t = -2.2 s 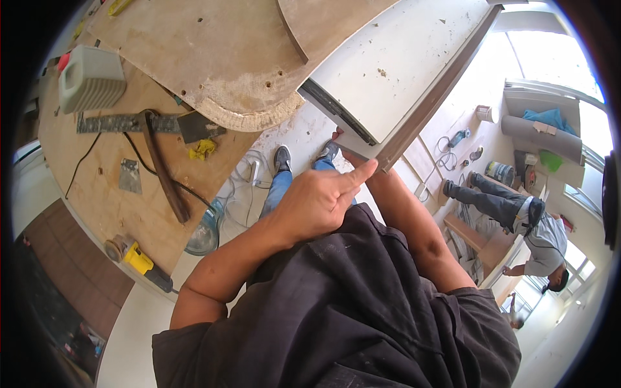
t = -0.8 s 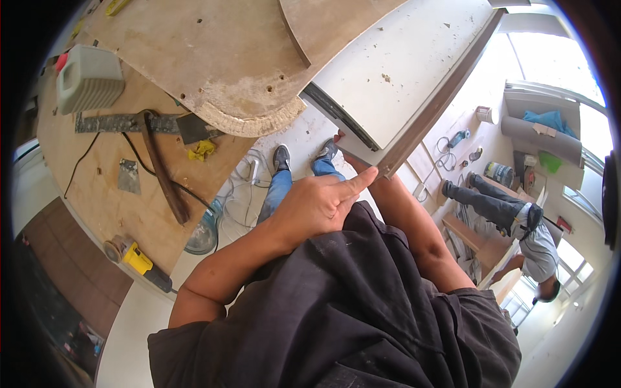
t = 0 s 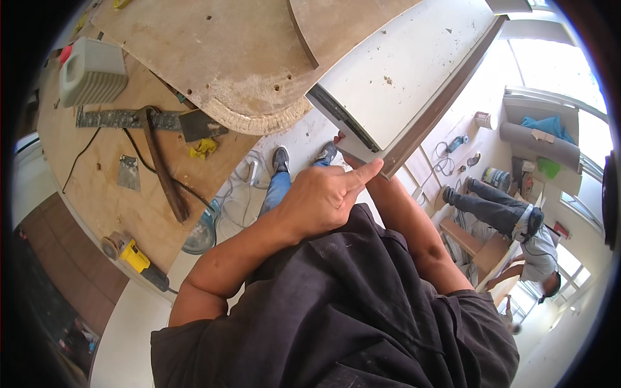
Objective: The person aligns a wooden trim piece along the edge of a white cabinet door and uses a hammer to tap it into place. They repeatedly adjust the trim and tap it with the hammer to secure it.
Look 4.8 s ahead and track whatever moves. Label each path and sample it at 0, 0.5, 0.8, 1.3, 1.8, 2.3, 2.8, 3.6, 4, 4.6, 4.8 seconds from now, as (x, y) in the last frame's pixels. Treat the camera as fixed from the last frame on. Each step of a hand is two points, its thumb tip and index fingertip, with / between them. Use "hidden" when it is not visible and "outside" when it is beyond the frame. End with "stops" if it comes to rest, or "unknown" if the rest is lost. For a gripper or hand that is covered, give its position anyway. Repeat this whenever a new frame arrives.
metal file with green and black handle: (373, 179) (372, 179) (375, 180) (374, 179) (373, 178) (373, 177) (375, 175) (380, 172) (379, 179) (373, 168) (405, 189)
left hand: (356, 189)/(379, 161) (351, 196)/(375, 168) (353, 195)/(376, 167) (355, 190)/(378, 161) (349, 194)/(370, 167) (349, 200)/(367, 168) (352, 191)/(374, 161) (357, 196)/(377, 164) (360, 198)/(379, 167) (350, 193)/(368, 163) (371, 205)/(394, 176)
right hand: (355, 125)/(351, 123) (359, 125)/(352, 122) (361, 125)/(354, 122) (368, 125)/(355, 121) (365, 124)/(356, 121) (345, 132)/(344, 124) (351, 131)/(349, 120) (356, 126)/(351, 120) (351, 129)/(349, 123) (348, 132)/(348, 121) (342, 139)/(345, 125)

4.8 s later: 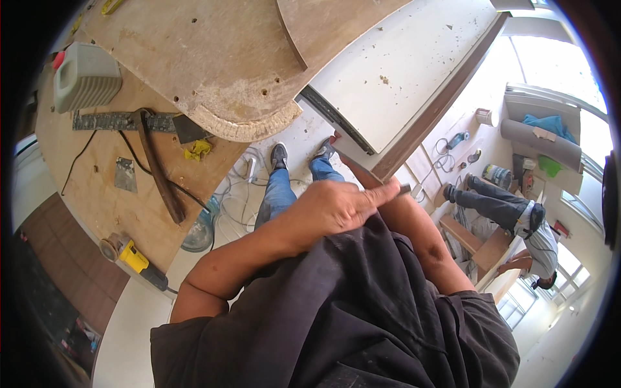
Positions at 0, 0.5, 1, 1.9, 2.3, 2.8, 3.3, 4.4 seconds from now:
metal file with green and black handle: (400, 192) (389, 174) (391, 176) (386, 178) (397, 202) (327, 170) (337, 156) (336, 166)
left hand: (365, 208)/(388, 179) (359, 197)/(382, 167) (356, 197)/(378, 169) (355, 198)/(376, 171) (359, 216)/(385, 188) (322, 183)/(331, 162) (334, 167)/(338, 151) (333, 182)/(327, 167)
right hand: (338, 137)/(341, 123) (354, 127)/(349, 117) (362, 122)/(351, 116) (343, 133)/(344, 122) (362, 128)/(352, 122) (363, 127)/(349, 125) (367, 130)/(348, 127) (358, 126)/(345, 127)

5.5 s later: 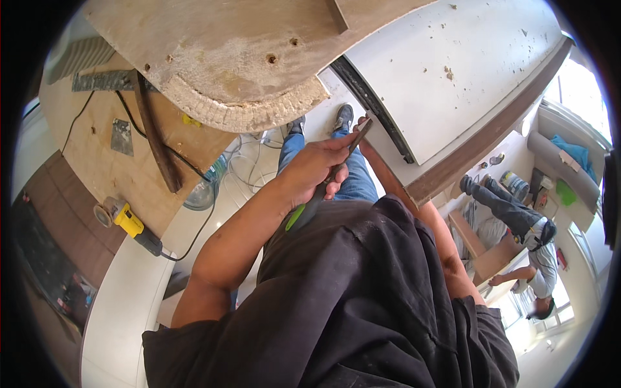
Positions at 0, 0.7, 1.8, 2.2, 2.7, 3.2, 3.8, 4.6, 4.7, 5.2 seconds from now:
metal file with green and black handle: (338, 163) (335, 175) (355, 131) (332, 173) (360, 131) (357, 135) (357, 129) (357, 142) (339, 158) (343, 171)
left hand: (346, 151)/(358, 141) (338, 184)/(346, 145) (345, 157)/(356, 124) (349, 153)/(363, 119) (338, 167)/(348, 134) (339, 165)/(352, 131) (346, 156)/(358, 127) (342, 162)/(360, 129) (343, 158)/(358, 135) (355, 167)/(358, 148)
right hand: (400, 124)/(384, 118) (392, 117)/(376, 112) (399, 120)/(383, 115) (395, 114)/(379, 109) (395, 115)/(379, 110) (388, 107)/(367, 100) (394, 108)/(373, 99) (399, 108)/(374, 94) stops

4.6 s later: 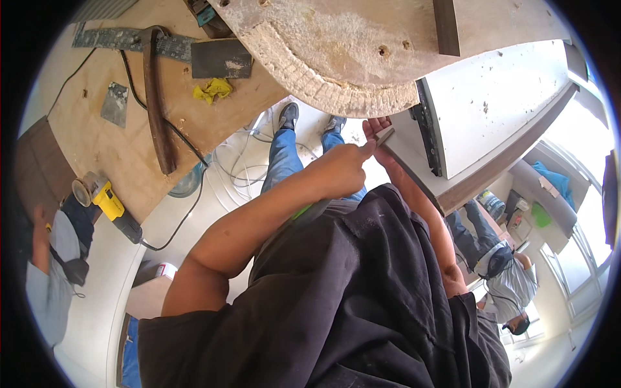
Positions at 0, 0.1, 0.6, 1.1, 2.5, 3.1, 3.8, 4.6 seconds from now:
metal file with green and black handle: (371, 148) (348, 162) (354, 175) (349, 194) (347, 174) (347, 163) (345, 167) (344, 181)
left hand: (354, 166)/(374, 136) (354, 162)/(369, 142) (368, 173)/(369, 154) (362, 184)/(368, 156) (361, 164)/(368, 144) (363, 154)/(373, 132) (362, 157)/(377, 134) (359, 171)/(367, 156)

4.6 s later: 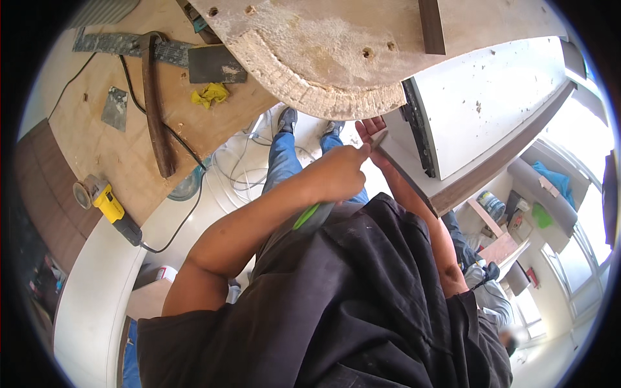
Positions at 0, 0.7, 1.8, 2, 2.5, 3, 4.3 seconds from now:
metal file with green and black handle: (340, 182) (338, 175) (312, 179) (300, 172) (368, 184) (372, 190) (359, 172)
left hand: (354, 172)/(362, 157) (357, 161)/(362, 150) (328, 177)/(338, 146) (295, 190)/(305, 159) (344, 201)/(374, 167) (353, 208)/(370, 178) (341, 189)/(365, 159)
right hand: (400, 121)/(379, 103) (394, 121)/(375, 106) (395, 150)/(392, 135) (446, 204)/(477, 176) (421, 192)/(425, 188) (419, 197)/(457, 171) (420, 194)/(425, 191)

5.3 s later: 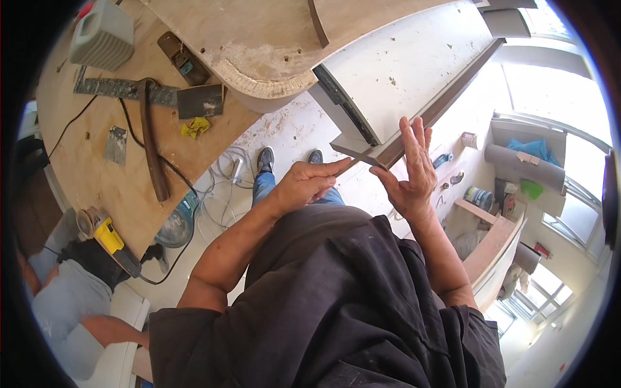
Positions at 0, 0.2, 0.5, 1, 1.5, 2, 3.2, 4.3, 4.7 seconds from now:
metal file with green and black handle: (337, 173) (310, 163) (235, 209) (134, 135) stops
dark rectangular sanding block: (201, 101) (201, 101) (201, 101) (201, 101) (202, 101) (209, 106) (306, 181) (350, 160) (323, 148)
left hand: (329, 179)/(343, 160) (306, 173)/(312, 156) (230, 171)/(223, 151) (179, 97)/(166, 79) (208, 103)/(206, 75) (204, 98)/(206, 87) (308, 180)/(314, 167) (333, 174)/(345, 145) (322, 158)/(327, 146)
right hand: (370, 167)/(405, 122) (371, 169)/(393, 130) (331, 191)/(326, 166) (312, 188)/(313, 168) (362, 163)/(349, 166) (359, 135)/(341, 133) (318, 162)/(307, 164) (371, 135)/(359, 124) (363, 136)/(360, 120)

